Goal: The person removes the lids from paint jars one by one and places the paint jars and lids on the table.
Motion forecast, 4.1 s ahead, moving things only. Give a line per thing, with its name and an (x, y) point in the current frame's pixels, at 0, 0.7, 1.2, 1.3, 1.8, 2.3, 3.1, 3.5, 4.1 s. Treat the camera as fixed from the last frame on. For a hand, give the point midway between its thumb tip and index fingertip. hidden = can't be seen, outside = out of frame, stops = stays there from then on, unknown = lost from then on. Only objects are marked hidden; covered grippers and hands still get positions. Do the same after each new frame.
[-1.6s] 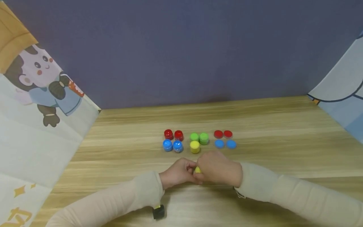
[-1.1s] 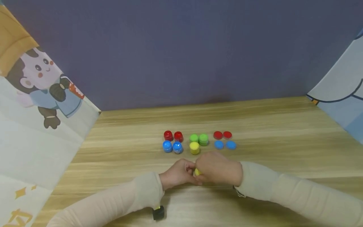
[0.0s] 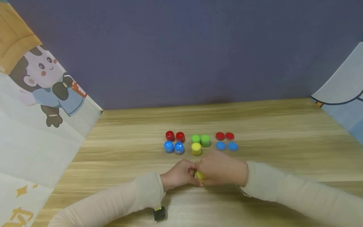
right hand: (204, 178) (203, 177) (203, 178) (203, 179) (201, 171) (204, 177) stops

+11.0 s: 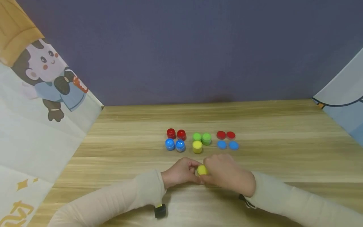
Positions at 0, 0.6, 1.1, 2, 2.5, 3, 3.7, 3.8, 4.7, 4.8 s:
yellow paint jar: (201, 173) (202, 175) (197, 170) (182, 162) (181, 160) stops
yellow jar lid: (202, 170) (206, 167) (216, 160) (225, 154) (224, 154) (224, 154) hidden hidden hidden hidden
left hand: (207, 179) (207, 178) (201, 175) (186, 165) (184, 162) (183, 161) unknown
right hand: (207, 177) (211, 172) (221, 167) (231, 160) (229, 160) (226, 158) (202, 151) (201, 151) stops

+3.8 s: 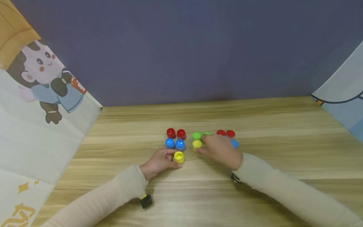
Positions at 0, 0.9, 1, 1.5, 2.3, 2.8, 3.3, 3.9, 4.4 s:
yellow paint jar: (197, 148) (197, 148) (197, 148) (198, 151) (203, 164) (203, 172) (203, 174) (202, 174) (198, 173)
yellow jar lid: (197, 144) (197, 144) (197, 144) (198, 147) (203, 159) (203, 169) (204, 170) (203, 170) (199, 172)
left hand: (183, 161) (182, 161) (182, 161) (182, 159) (190, 161) (201, 174) (204, 177) (208, 177) (210, 178)
right hand: (201, 151) (199, 149) (199, 150) (201, 152) (205, 163) (206, 172) (207, 174) stops

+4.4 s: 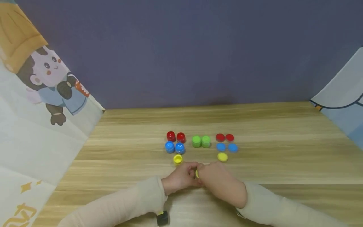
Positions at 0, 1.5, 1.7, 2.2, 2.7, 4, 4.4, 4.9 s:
yellow paint jar: (197, 175) (199, 176) (200, 175) (199, 175) (199, 175) (200, 178) (201, 177) (188, 193)
yellow jar lid: (197, 173) (201, 174) (201, 173) (200, 173) (200, 173) (200, 176) (201, 175) (187, 193)
left hand: (208, 180) (207, 181) (207, 181) (207, 182) (208, 181) (207, 184) (209, 181) (194, 202)
right hand: (206, 178) (204, 179) (203, 179) (203, 178) (203, 179) (203, 173) (201, 178) (188, 201)

